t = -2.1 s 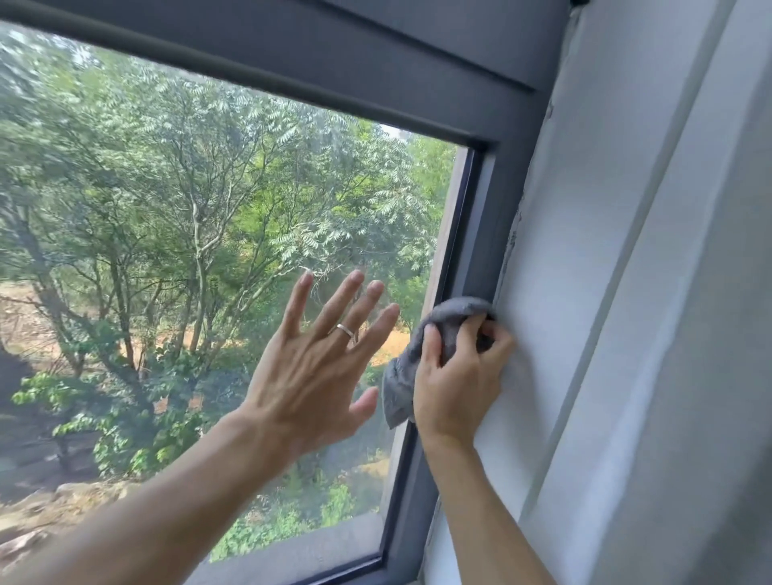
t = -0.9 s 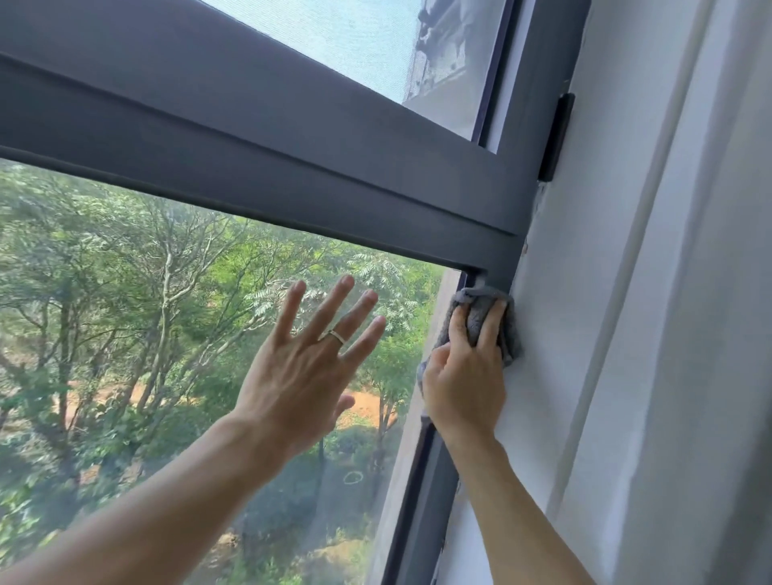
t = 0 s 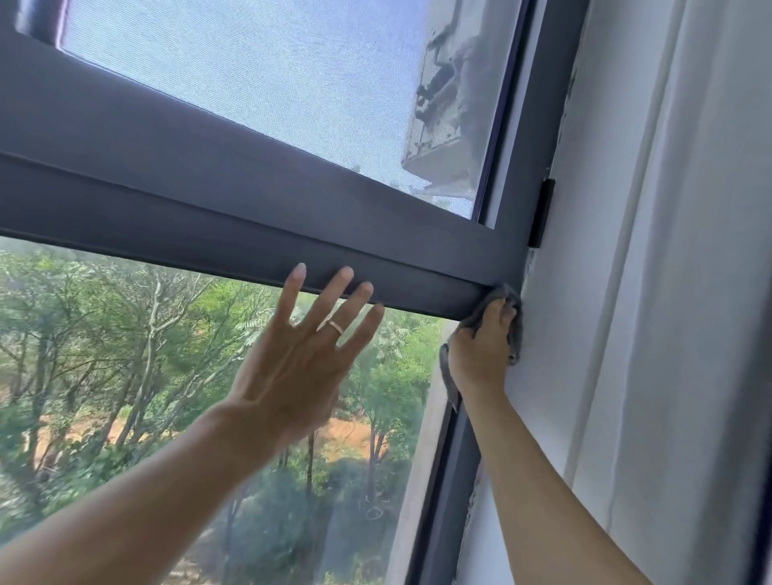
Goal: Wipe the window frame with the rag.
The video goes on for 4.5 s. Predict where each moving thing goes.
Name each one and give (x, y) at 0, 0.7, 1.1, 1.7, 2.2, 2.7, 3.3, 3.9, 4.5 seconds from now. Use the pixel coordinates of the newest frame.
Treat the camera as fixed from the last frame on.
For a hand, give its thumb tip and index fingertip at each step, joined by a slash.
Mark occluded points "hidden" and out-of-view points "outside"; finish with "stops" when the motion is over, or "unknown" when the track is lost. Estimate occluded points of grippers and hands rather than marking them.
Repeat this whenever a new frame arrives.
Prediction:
gray rag: (490, 323) (471, 313) (428, 316) (429, 303) (349, 294) (297, 280) (172, 261) (66, 221) (69, 226)
left hand: (326, 384)/(362, 299) (294, 384)/(354, 303) (312, 390)/(357, 295) (265, 390)/(284, 277) (150, 382)/(184, 257) (101, 336)/(105, 216) outside outside outside
right hand: (471, 326)/(501, 294) (441, 315)/(448, 293) (423, 326)/(422, 282) (397, 316)/(413, 269) (317, 316)/(350, 257) (258, 290)/(294, 258) (148, 279)/(187, 239) outside/(74, 173) outside/(82, 186)

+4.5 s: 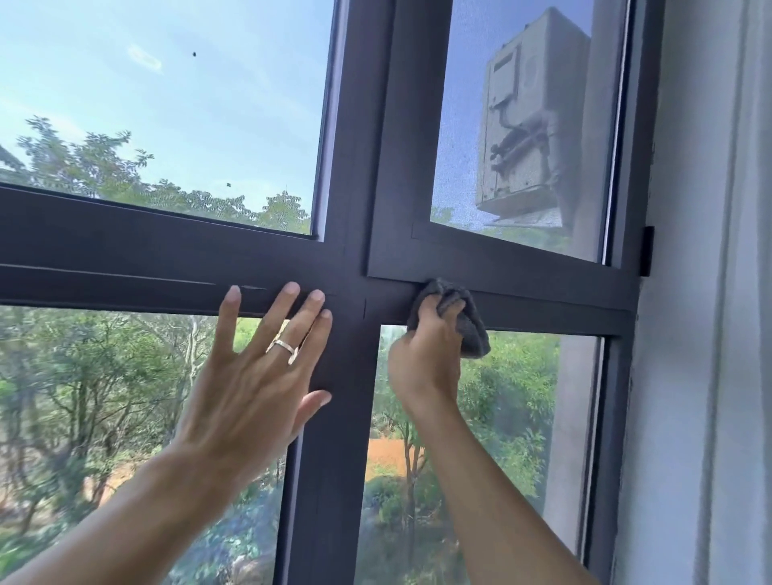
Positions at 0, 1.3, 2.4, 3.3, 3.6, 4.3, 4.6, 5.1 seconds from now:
gray rag: (449, 317) (382, 357) (350, 437) (348, 514) (345, 561) outside outside outside
left hand: (314, 396)/(308, 314) (289, 432)/(273, 341) (296, 464)/(286, 389) outside/(274, 492) outside/(271, 503) outside outside outside
right hand: (422, 339)/(437, 292) (346, 379)/(345, 318) (355, 413)/(370, 399) (349, 479)/(361, 464) (345, 525)/(357, 504) (338, 584)/(350, 561) outside outside

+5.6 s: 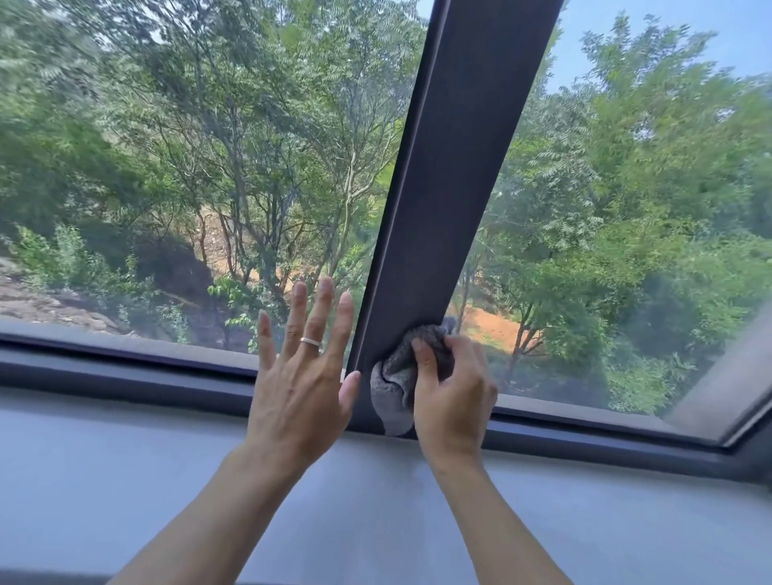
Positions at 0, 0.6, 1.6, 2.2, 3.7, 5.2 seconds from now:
gray rag: (410, 368) (410, 368) (386, 370) (352, 331) (372, 240) outside
left hand: (350, 377)/(339, 294) (339, 412)/(337, 332) (301, 406)/(298, 331) (295, 399)/(289, 313) (349, 293)/(304, 191) (325, 109)/outside
right hand: (420, 332)/(434, 340) (421, 342)/(435, 342) (418, 402)/(371, 376) (371, 357)/(359, 335) (388, 297)/(383, 277) outside

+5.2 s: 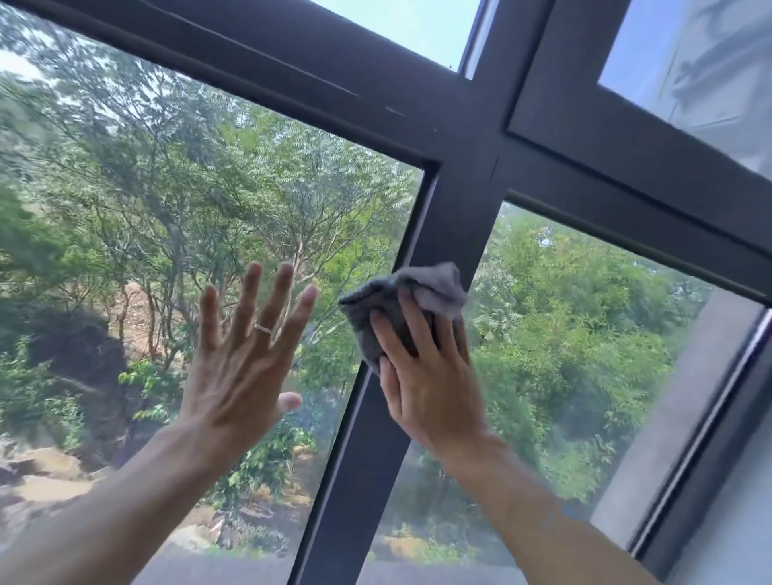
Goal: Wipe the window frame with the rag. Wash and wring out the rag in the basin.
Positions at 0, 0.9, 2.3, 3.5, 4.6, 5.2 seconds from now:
gray rag: (404, 310) (454, 203) (397, 434) hidden hidden hidden
left hand: (292, 413)/(303, 283) (332, 311)/(350, 164) (358, 450)/(371, 428) unknown
right hand: (387, 353)/(381, 317) (394, 230)/(417, 195) (381, 481)/(374, 464) unknown

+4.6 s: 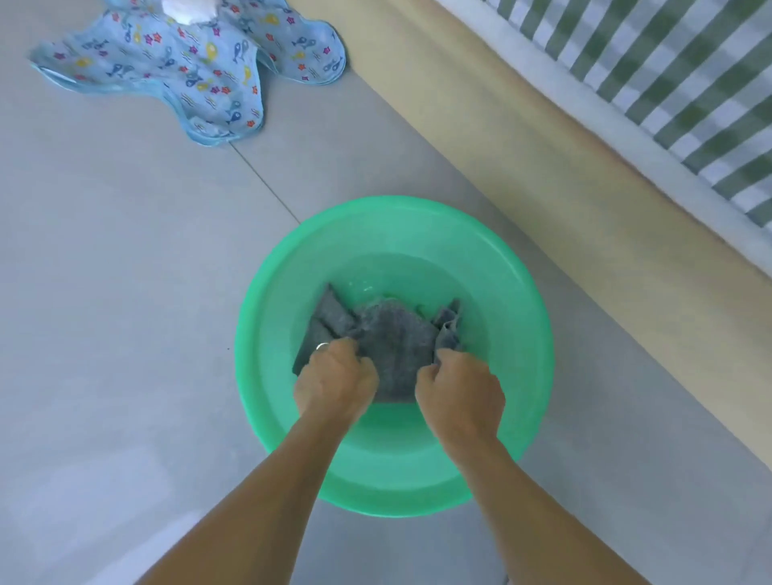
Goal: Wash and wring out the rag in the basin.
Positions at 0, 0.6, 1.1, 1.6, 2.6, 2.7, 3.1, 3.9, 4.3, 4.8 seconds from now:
gray rag: (386, 345) (391, 333) (385, 324) (372, 318) (384, 326) (388, 322) (367, 309) (378, 295) (369, 319) (377, 325)
left hand: (349, 361)/(351, 351) (369, 322)/(357, 302) (374, 297)/(371, 331) (368, 303)/(374, 333) (369, 334)/(349, 319) (363, 347)/(348, 311) (388, 340)/(378, 329) (396, 332)/(367, 294) (382, 360)/(381, 340) (364, 311)/(364, 302)
right hand: (440, 363)/(442, 368) (401, 321)/(422, 293) (395, 276)/(406, 298) (378, 285)/(373, 305) (390, 322)/(379, 289) (395, 333)/(383, 311) (383, 291)/(373, 255) (372, 304)/(376, 296) (399, 337)/(363, 265) (390, 333)/(394, 332)

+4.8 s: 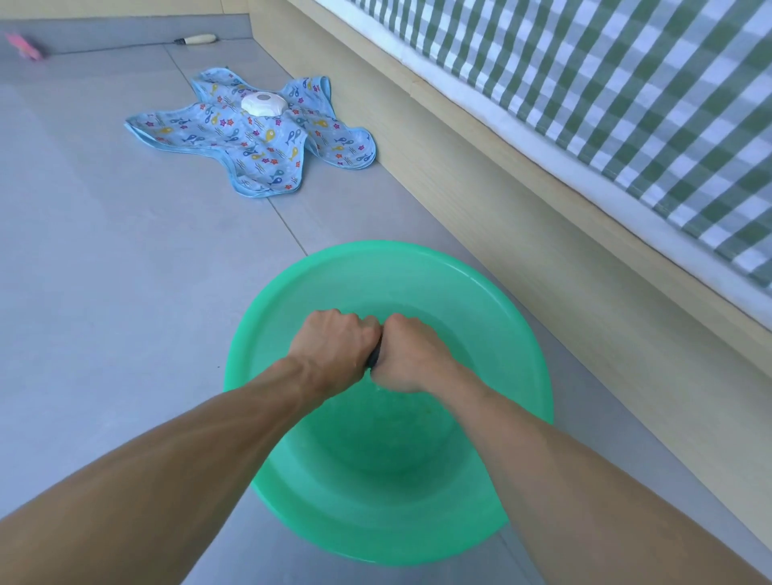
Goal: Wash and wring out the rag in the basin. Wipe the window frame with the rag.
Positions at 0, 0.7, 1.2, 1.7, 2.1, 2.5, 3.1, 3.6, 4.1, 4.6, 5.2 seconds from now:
gray rag: (374, 351) (382, 354) (377, 349) (380, 338) (375, 350) (380, 323) (369, 271) hidden hidden hidden hidden
left hand: (363, 334)/(364, 328) (384, 368)/(371, 359) (363, 347)/(363, 343) (362, 331)/(368, 332) (359, 339)/(360, 337) (368, 337)/(375, 289) (332, 255)/(362, 251) unknown
right hand: (386, 361)/(390, 359) (390, 343)/(387, 330) (395, 348)/(385, 336) (397, 346)/(387, 342) (388, 359)/(383, 353) (380, 338)/(378, 324) (389, 245)/(417, 270) unknown

